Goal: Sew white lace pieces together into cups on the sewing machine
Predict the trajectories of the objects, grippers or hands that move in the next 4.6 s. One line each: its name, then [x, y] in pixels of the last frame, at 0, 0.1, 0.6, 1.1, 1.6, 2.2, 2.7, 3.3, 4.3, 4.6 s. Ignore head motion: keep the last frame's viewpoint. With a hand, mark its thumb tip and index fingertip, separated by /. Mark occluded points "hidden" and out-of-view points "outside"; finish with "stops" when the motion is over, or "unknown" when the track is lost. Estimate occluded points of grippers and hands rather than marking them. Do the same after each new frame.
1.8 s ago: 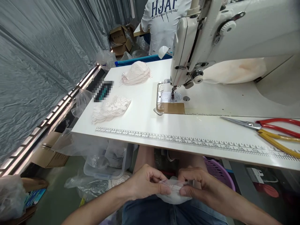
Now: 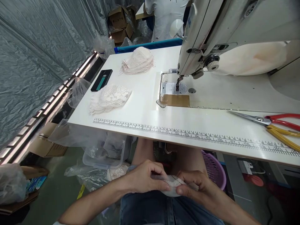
sewn white lace cup: [172, 186] [172, 186] [171, 186] [172, 192] [170, 192] [171, 187] [175, 185] [173, 187] [175, 188] [173, 189]
left hand: [173, 191]/[171, 187] [172, 192]/[170, 188] [173, 201]/[171, 188] [171, 194]/[170, 190] [166, 192]/[168, 190] [161, 184]/[164, 183] [161, 188]/[168, 181] [159, 190]/[167, 186] [167, 192]/[169, 188] [166, 192]/[170, 189]
right hand: [174, 187]/[183, 197] [175, 187]/[177, 195] [175, 190]/[179, 193] [180, 188]/[180, 194] [182, 187]/[188, 194] [182, 179]/[192, 189] [184, 174]/[192, 186] [184, 175]/[194, 189] [183, 184]/[189, 192] [178, 190]/[175, 186]

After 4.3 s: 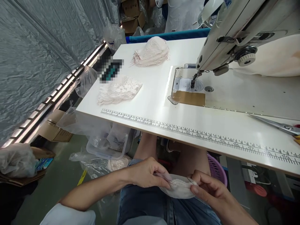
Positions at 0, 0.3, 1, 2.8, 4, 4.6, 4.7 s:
sewn white lace cup: [180, 187] [177, 188] [175, 185] [150, 146] [153, 54] [151, 50] [151, 50]
left hand: [172, 190]/[173, 186] [170, 189]/[174, 187] [176, 188]/[173, 183] [137, 174]/[139, 164] [147, 54]/[148, 50] [129, 90]/[130, 87] [128, 86]/[129, 88]
right hand: [189, 184]/[194, 193] [184, 189]/[179, 185] [179, 190]/[177, 189] [152, 123]/[159, 135] unknown

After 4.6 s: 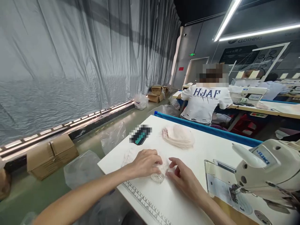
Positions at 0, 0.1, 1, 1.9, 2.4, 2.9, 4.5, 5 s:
white lace piece: [152, 170] [152, 171] [141, 152] [142, 155] outside outside hidden outside
white lace piece: hidden hidden [153, 165] outside outside outside stops
left hand: [160, 171]/[161, 168] [159, 166]/[159, 168] [142, 139]/[142, 139] [139, 140]/[138, 138] outside outside outside unknown
right hand: [169, 170]/[167, 164] [168, 168]/[168, 168] [162, 162]/[172, 171] outside unknown

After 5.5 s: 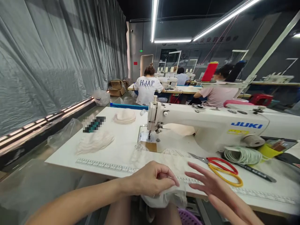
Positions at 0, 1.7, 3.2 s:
sheer white mesh piece: [166, 195] [180, 188] [151, 196]
left hand: [174, 182]/[180, 187] [176, 172]/[178, 179] [164, 166]/[163, 174]
right hand: [205, 191]/[193, 166] [188, 160]/[191, 172] unknown

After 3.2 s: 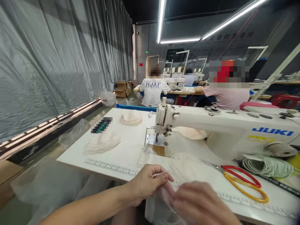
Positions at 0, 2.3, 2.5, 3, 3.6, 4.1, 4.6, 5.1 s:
white lace piece: [147, 157] [150, 159] [150, 157] [151, 157] [150, 156] [152, 159] [152, 157] [152, 155]
white lace piece: [187, 167] hidden [193, 163] [198, 164] stops
left hand: [175, 174]/[173, 182] [151, 151]/[147, 149] [152, 151]/[148, 148] [153, 151]/[149, 148] [154, 150]/[149, 147] [152, 148]/[156, 148] [160, 148]/[159, 153] [160, 147]/[155, 148]

